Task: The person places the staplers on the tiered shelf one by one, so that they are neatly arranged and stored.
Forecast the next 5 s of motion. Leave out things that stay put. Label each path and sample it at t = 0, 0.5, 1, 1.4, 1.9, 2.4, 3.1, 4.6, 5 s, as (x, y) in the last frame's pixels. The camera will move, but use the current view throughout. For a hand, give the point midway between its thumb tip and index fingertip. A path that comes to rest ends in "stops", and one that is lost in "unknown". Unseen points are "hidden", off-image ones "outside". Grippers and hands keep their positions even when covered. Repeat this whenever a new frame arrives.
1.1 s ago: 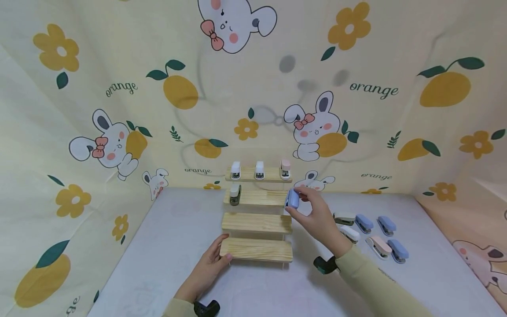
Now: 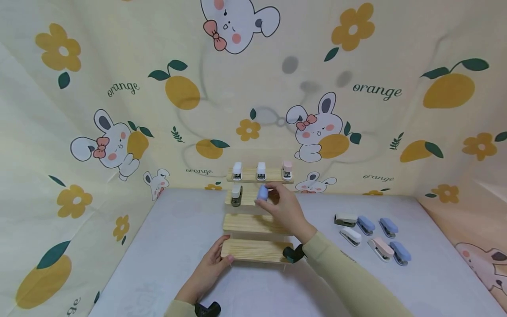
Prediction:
right hand: (265, 193) (263, 195) (264, 195) (267, 197) (293, 205) (324, 215) (346, 227) (348, 237) (347, 237)

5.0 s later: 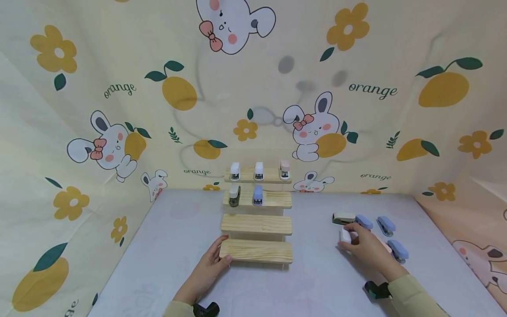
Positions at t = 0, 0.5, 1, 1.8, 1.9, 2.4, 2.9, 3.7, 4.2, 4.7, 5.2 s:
white mini stapler: (345, 237) (337, 230) (326, 217) (297, 199) (294, 198) (286, 196) stops
right hand: (345, 236) (338, 228) (326, 216) (298, 200) (295, 199) (287, 195) (285, 196) (286, 197) (289, 198) (313, 205) (335, 210)

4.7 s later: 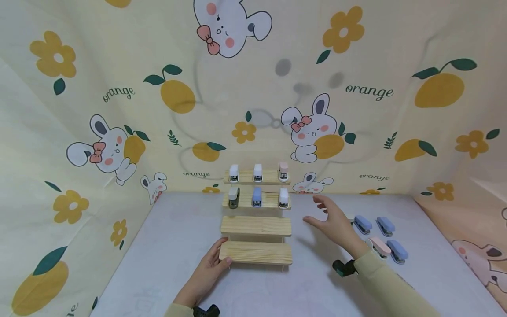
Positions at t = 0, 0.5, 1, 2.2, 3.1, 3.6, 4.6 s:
white and olive green mini stapler: (344, 219) (344, 219) (344, 219) (341, 218) (334, 214) (324, 219) (260, 224)
right hand: (312, 206) (334, 210) (340, 212) (346, 216) (338, 211) (328, 217) (263, 222)

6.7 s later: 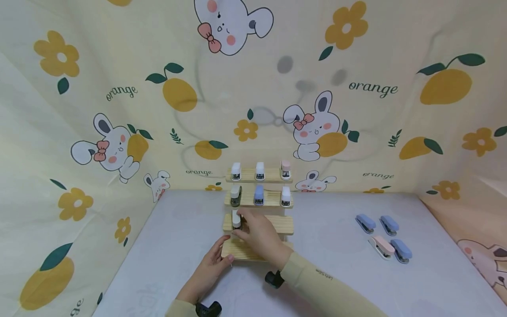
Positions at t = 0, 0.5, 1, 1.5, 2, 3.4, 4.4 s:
right hand: (239, 222) (239, 223) (239, 222) (241, 221) (238, 223) (365, 233) (403, 242)

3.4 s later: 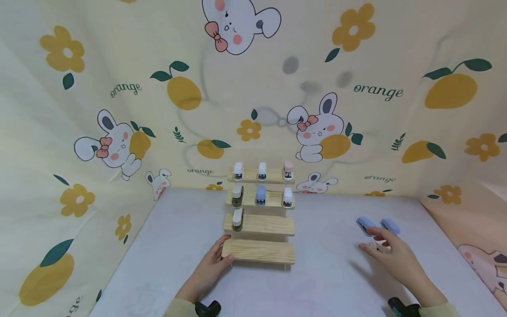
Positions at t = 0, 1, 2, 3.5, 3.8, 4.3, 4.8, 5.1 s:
blue mini stapler: hidden (400, 254) (401, 253) (357, 229) (335, 228) (313, 225) (298, 225) (285, 225)
right hand: (366, 235) (404, 245) (402, 248) (360, 226) (339, 225) (316, 222) (300, 223) (289, 223)

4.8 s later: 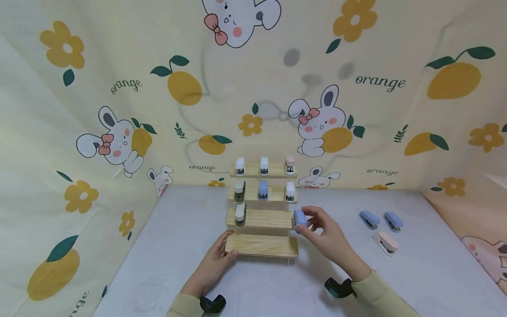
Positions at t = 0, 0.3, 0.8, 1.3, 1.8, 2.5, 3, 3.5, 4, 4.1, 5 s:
blue mini stapler: (300, 219) (288, 219) (270, 215) (262, 213) stops
right hand: (303, 217) (292, 217) (273, 217) (268, 216) (269, 217) (308, 222) (340, 224) (368, 228) (383, 230) (385, 231) (384, 237)

